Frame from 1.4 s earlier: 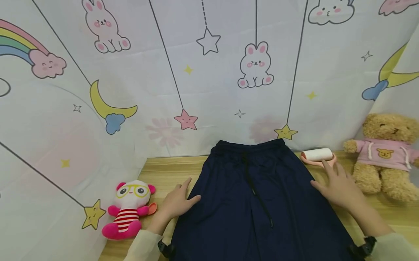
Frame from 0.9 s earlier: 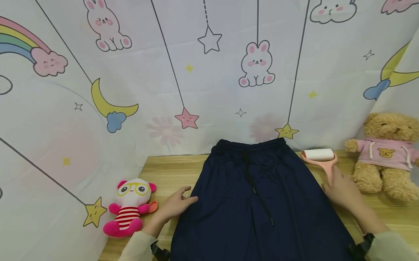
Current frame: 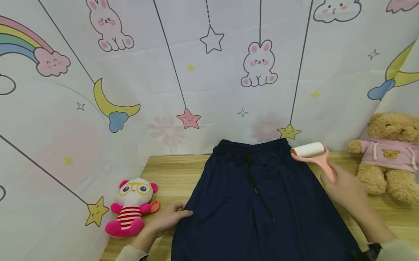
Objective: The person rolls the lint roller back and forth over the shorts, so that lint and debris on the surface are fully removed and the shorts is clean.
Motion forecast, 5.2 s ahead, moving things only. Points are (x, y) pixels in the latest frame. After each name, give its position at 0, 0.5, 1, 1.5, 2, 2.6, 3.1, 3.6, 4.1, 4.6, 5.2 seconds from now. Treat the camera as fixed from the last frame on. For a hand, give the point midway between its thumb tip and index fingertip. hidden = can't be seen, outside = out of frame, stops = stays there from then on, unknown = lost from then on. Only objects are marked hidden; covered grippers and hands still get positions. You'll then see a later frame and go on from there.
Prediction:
pink lint roller with white roll: (312, 155) (257, 174) (213, 208) (197, 220) (204, 221) (221, 227) (242, 231) (258, 236) (257, 236) (243, 233) (219, 229)
left hand: (189, 210) (186, 213) (183, 214) stops
right hand: (318, 167) (269, 183) (227, 210) (210, 219) (217, 221) (236, 227) (260, 233) (278, 237) (277, 237) (261, 234) (235, 229)

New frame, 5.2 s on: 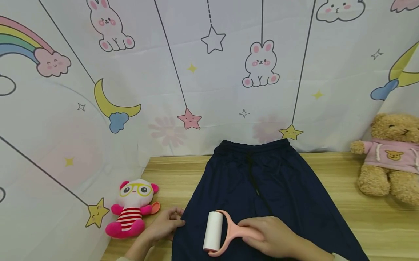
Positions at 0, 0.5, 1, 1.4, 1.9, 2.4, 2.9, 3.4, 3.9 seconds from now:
pink lint roller with white roll: (221, 231) (205, 228) (196, 224) (196, 214) (206, 187) (210, 188) (223, 190) (239, 193) (253, 196)
right hand: (236, 230) (220, 227) (210, 222) (211, 212) (218, 189) (220, 189) (234, 191) (252, 193) (268, 197)

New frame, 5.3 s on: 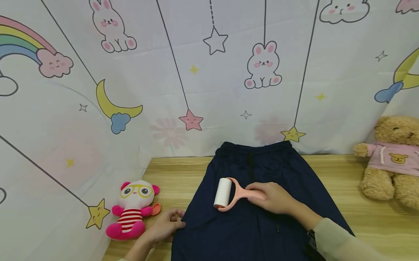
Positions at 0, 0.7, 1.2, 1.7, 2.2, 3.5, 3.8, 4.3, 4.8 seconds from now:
pink lint roller with white roll: (228, 194) (213, 191) (216, 180) (220, 166) (223, 166) (254, 173) (252, 173) (239, 170) (226, 167)
right hand: (242, 193) (225, 190) (229, 181) (229, 167) (231, 168) (266, 175) (265, 174) (250, 172) (236, 168)

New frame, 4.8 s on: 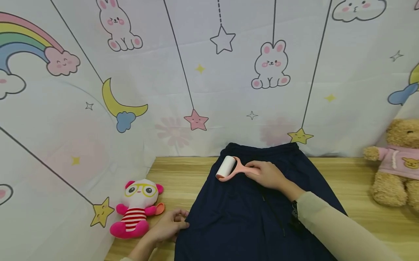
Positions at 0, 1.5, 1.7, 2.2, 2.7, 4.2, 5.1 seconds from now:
pink lint roller with white roll: (231, 168) (275, 169) (273, 168) (272, 168) (287, 170) (326, 176) (289, 171)
right hand: (241, 169) (289, 170) (286, 169) (285, 168) (299, 170) (340, 172) (303, 171)

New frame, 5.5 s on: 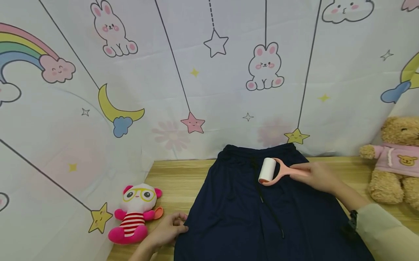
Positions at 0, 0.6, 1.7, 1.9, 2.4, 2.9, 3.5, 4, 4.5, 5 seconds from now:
pink lint roller with white roll: (273, 170) (270, 174) (268, 195) (273, 194) (291, 196) (311, 197) (333, 198) (344, 198) (327, 197) (300, 195)
right hand: (286, 170) (283, 174) (282, 191) (287, 190) (306, 192) (326, 193) (350, 193) (361, 193) (345, 194) (318, 193)

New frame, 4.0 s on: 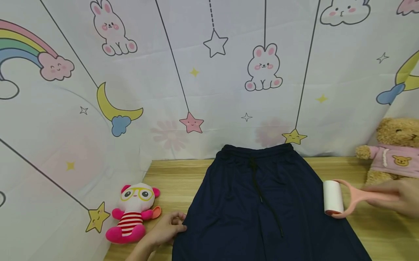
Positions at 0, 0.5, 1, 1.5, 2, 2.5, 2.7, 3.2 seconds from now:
pink lint roller with white roll: (340, 198) (324, 197) (298, 194) (276, 191) (269, 189) (272, 197) (275, 207) (276, 233)
right hand: (357, 193) (341, 194) (315, 192) (291, 188) (283, 186) (289, 193) (292, 203) (294, 228)

